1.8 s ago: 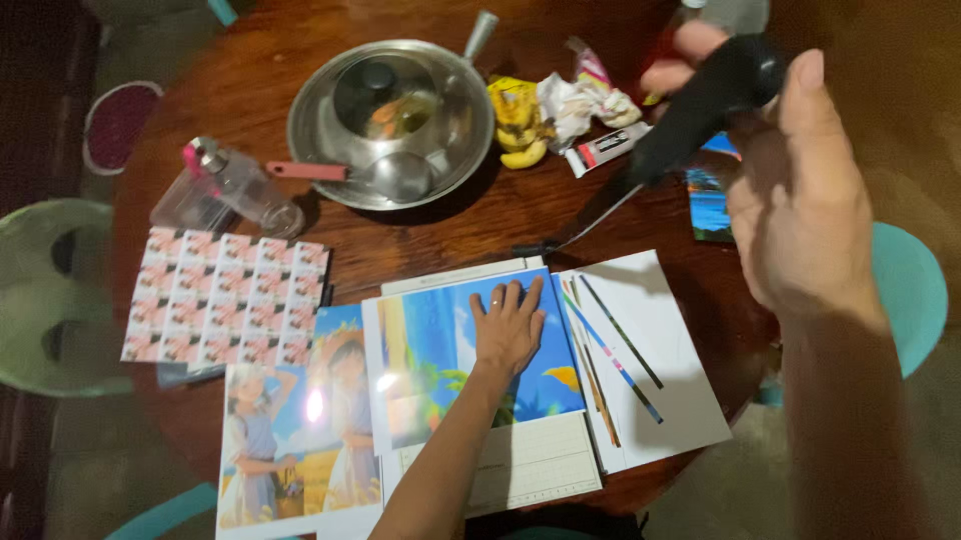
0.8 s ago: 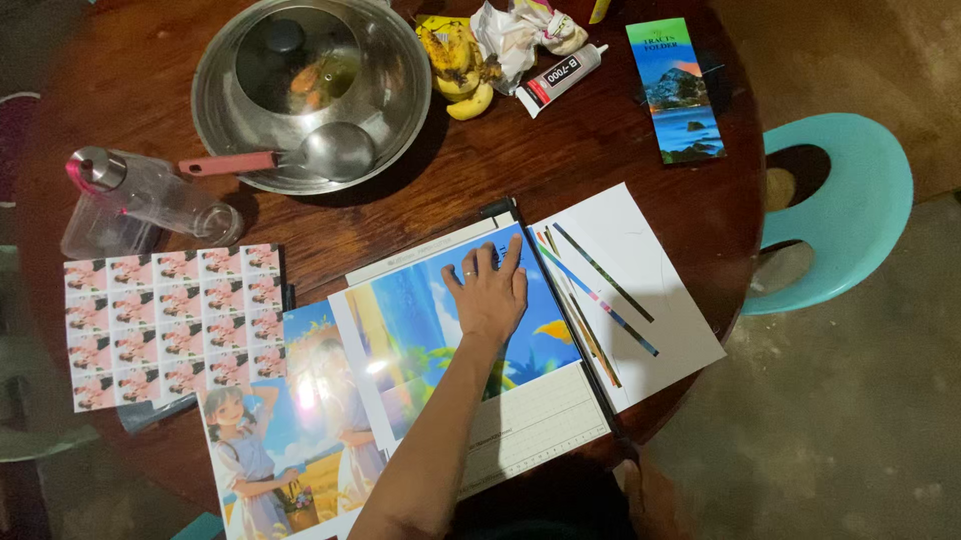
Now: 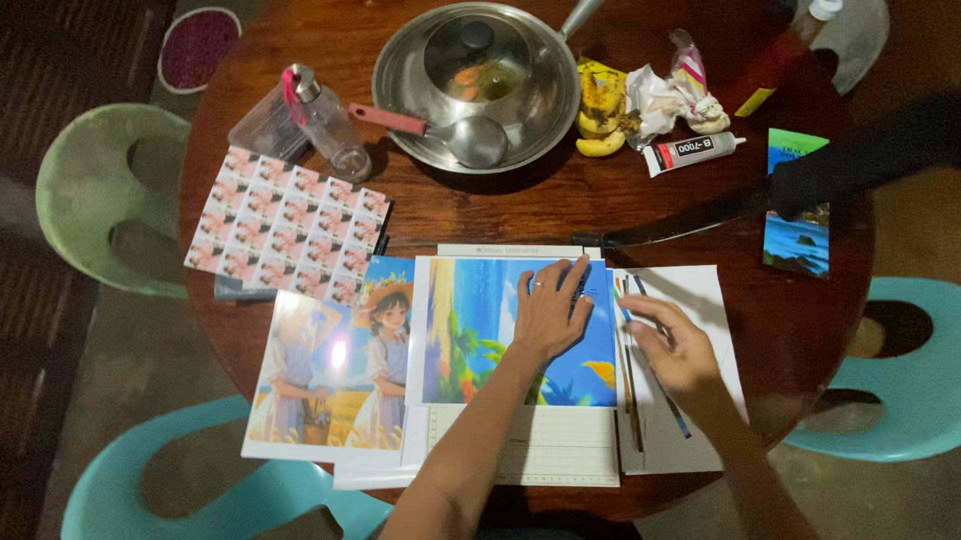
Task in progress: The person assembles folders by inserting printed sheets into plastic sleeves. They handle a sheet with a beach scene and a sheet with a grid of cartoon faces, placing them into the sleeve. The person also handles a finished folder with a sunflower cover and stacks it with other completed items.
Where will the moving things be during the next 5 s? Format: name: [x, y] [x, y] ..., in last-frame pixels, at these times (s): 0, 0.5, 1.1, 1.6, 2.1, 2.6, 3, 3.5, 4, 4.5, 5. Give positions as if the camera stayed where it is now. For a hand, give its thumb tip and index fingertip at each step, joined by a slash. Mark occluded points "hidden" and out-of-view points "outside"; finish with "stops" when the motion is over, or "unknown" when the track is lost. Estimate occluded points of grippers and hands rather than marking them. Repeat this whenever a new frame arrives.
beach scene printed sheet: [514, 332] [541, 401] [543, 389] [534, 395] [536, 341] [529, 336] [528, 340] [538, 335] [532, 337] [528, 332] [516, 331]
left hand: [588, 301]/[584, 257] [591, 478]/[627, 475] [504, 374]/[515, 329] [442, 363]/[427, 338] [447, 301]/[434, 275] [440, 292]/[433, 275] [437, 295]/[434, 278] [450, 294]/[447, 276] [449, 294]/[444, 277] [437, 291]/[436, 278] [430, 286]/[427, 271]
right hand: [632, 326]/[621, 298] [596, 362]/[612, 328] [565, 462]/[571, 402] [620, 375]/[646, 361] [614, 304]/[613, 307] [609, 298]/[609, 298] [607, 299]/[607, 300] [507, 369]/[496, 362] [452, 413]/[435, 394] [533, 385]/[536, 336] [578, 386]/[577, 333]

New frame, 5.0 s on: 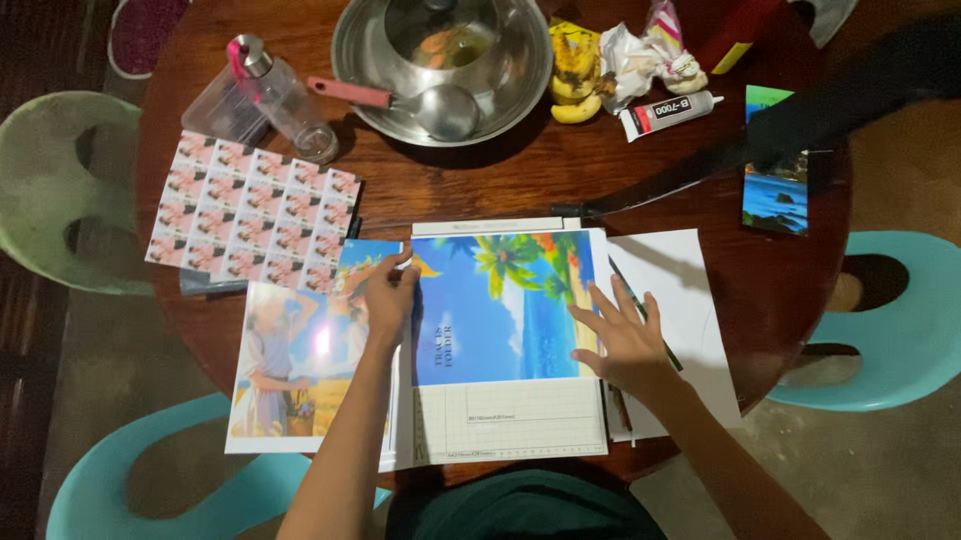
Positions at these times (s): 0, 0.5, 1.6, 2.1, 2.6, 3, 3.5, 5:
beach scene printed sheet: [508, 307] [509, 306] [526, 305] [532, 314] [529, 311] [508, 302] [512, 305] [500, 335]
black paper cutter blade arm: [743, 150] [743, 150] [743, 150] [743, 150] [743, 150] [743, 150] [737, 157] [665, 117]
left hand: [416, 267]/[412, 251] [571, 274]/[574, 246] [570, 269]/[584, 241] [430, 305]/[424, 298] [430, 302]/[422, 296] [553, 278]/[557, 250] [565, 271]/[567, 241] [549, 293]/[560, 259]
right hand: [574, 360]/[570, 305] [573, 358]/[570, 305] [607, 310]/[620, 294] [602, 319]/[610, 309] [599, 319]/[616, 323] [579, 306]/[609, 283] [723, 234]/[753, 186] [950, 144]/[778, 94]

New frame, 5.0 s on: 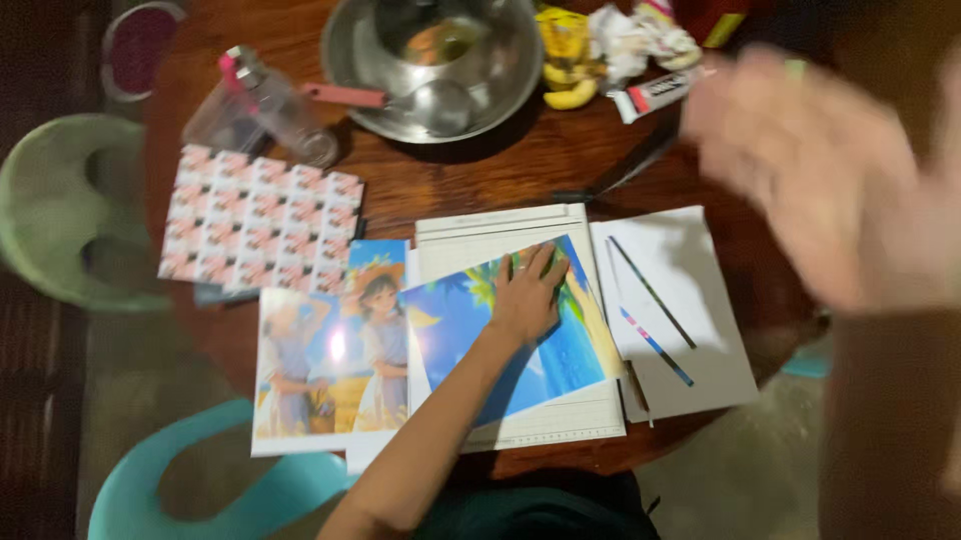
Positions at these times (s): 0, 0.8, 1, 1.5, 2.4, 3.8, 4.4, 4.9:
beach scene printed sheet: [510, 334] [519, 343] [525, 352] [545, 349] [509, 282] [533, 316] stops
pink photo grid sheet: [261, 220] [261, 220] [261, 220] [211, 228] [511, 298] [329, 329] stops
left hand: [556, 290]/[564, 255] [281, 278]/[226, 294] [227, 278]/[190, 311] [150, 258]/[116, 248] [436, 294]/[436, 285] [539, 286]/[545, 254] [578, 270]/[578, 236] [575, 272]/[577, 235]
right hand: [930, 126]/[765, 86] [572, 344]/[611, 290] [579, 350]/[612, 306] [611, 323]/[607, 321] [585, 278]/[577, 262] [590, 289]/[595, 280] [600, 284]/[600, 275] [613, 312]/[604, 302]

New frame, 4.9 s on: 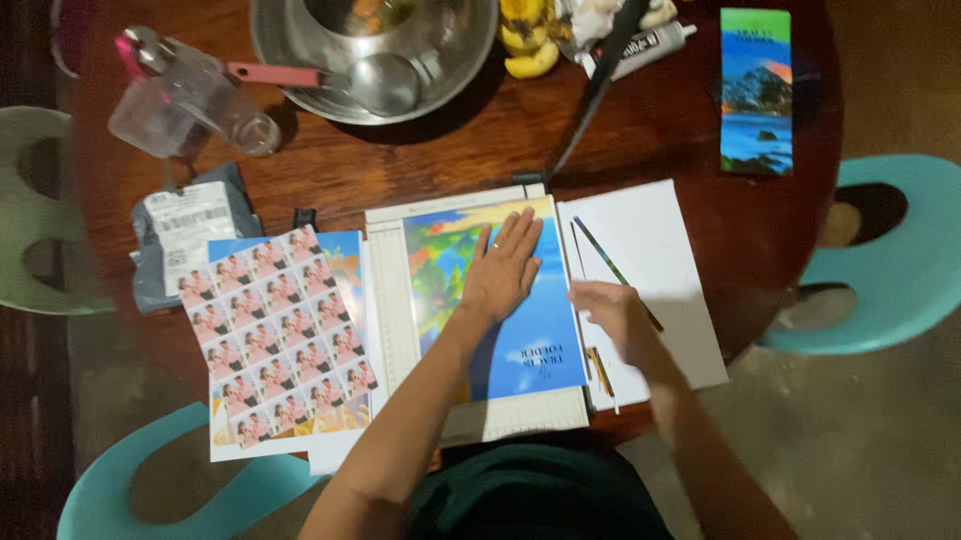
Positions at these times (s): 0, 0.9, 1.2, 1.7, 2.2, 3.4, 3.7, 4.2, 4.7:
left hand: [535, 260]/[537, 220] [534, 256]/[536, 216] [533, 256]/[535, 215] [547, 256]/[541, 220] [541, 254]/[537, 217] [529, 235]/[528, 201] stops
right hand: [576, 301]/[570, 289] [576, 355]/[583, 346] [576, 353]/[581, 352] [592, 356]/[593, 346] [597, 351]/[600, 342] [567, 348]/[570, 344] [567, 348]/[570, 344] [564, 347]/[568, 332] [649, 174]/[658, 150]

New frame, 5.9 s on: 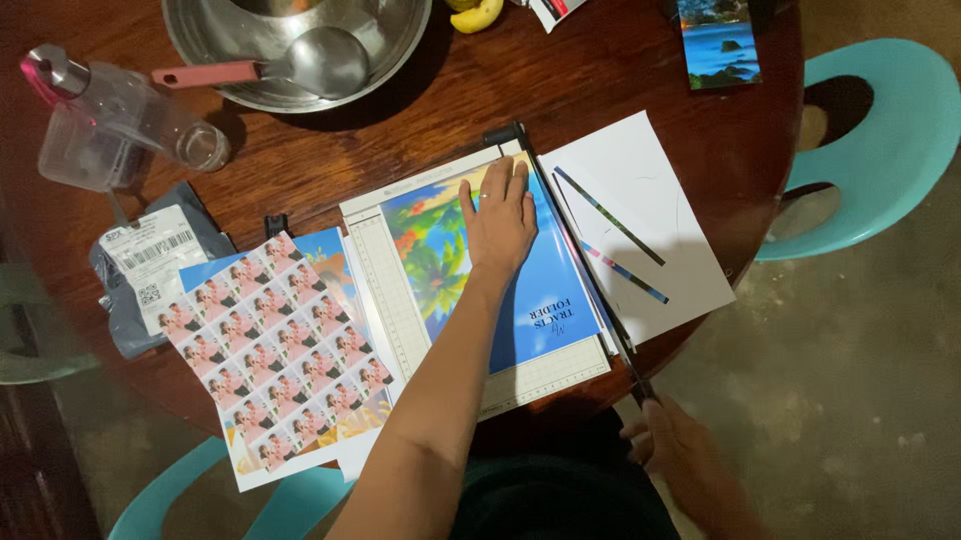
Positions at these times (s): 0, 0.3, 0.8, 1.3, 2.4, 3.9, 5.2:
beach scene printed sheet: [488, 273] [488, 273] [488, 273] [500, 277] [567, 292] [442, 220] [501, 237]
pink photo grid sheet: [276, 351] [276, 351] [276, 351] [280, 352] [471, 314] [433, 246] [495, 262]
black paper cutter blade arm: [598, 297] [582, 293] [659, 276] [695, 26] stops
left hand: [526, 195]/[522, 165] [526, 194]/[521, 163] [528, 190]/[517, 162] [289, 341]/[218, 352] [393, 339]/[380, 324] [379, 282]/[376, 267] [403, 312]/[404, 298]
right hand: [648, 409]/[644, 415] [625, 397]/[624, 383] [770, 261]/[704, 294] [563, 264]/[575, 233] [579, 274]/[559, 282] [504, 228]/[509, 193] [592, 237]/[590, 215]

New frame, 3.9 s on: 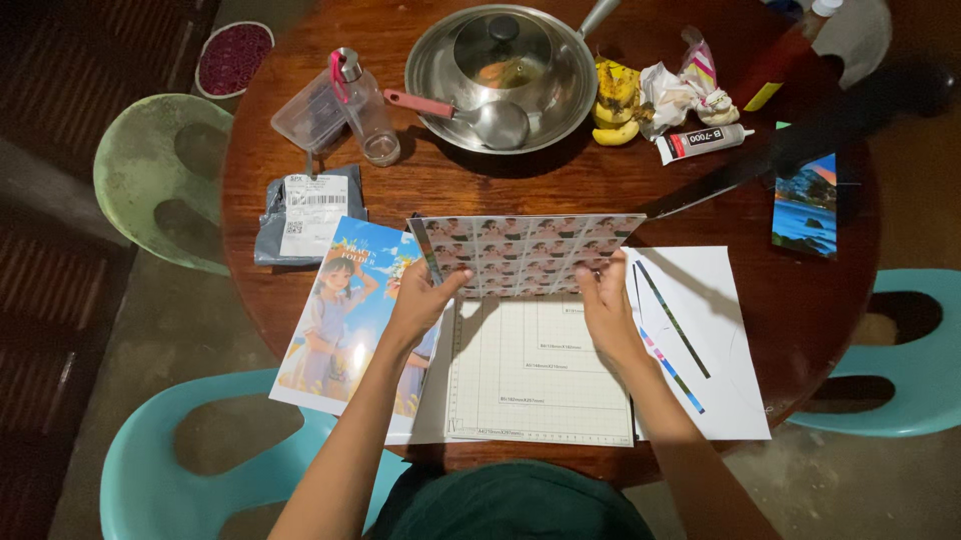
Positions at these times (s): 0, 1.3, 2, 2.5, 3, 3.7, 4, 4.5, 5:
beach scene printed sheet: [529, 252] [566, 286] [553, 269] [547, 298] [530, 187] [538, 269] [542, 270] [549, 214] [516, 259]
pink photo grid sheet: [526, 258] [561, 296] [549, 277] [546, 300] [539, 192] [547, 268] [548, 270] [555, 215] [518, 264]
left hand: [467, 274]/[467, 263] [468, 308]/[472, 300] [458, 301]/[455, 302] [460, 312]/[453, 315] [486, 323]/[460, 300] [493, 286]/[482, 266] [494, 286]/[485, 264] [463, 309]/[427, 266] [473, 323]/[464, 330]
right hand: [579, 271]/[590, 251] [641, 311]/[644, 296] [625, 324]/[615, 318] [631, 326]/[625, 318] [575, 271]/[576, 250] [585, 288]/[595, 261] [582, 293]/[593, 271] [568, 267]/[578, 251] [569, 290]/[563, 282]

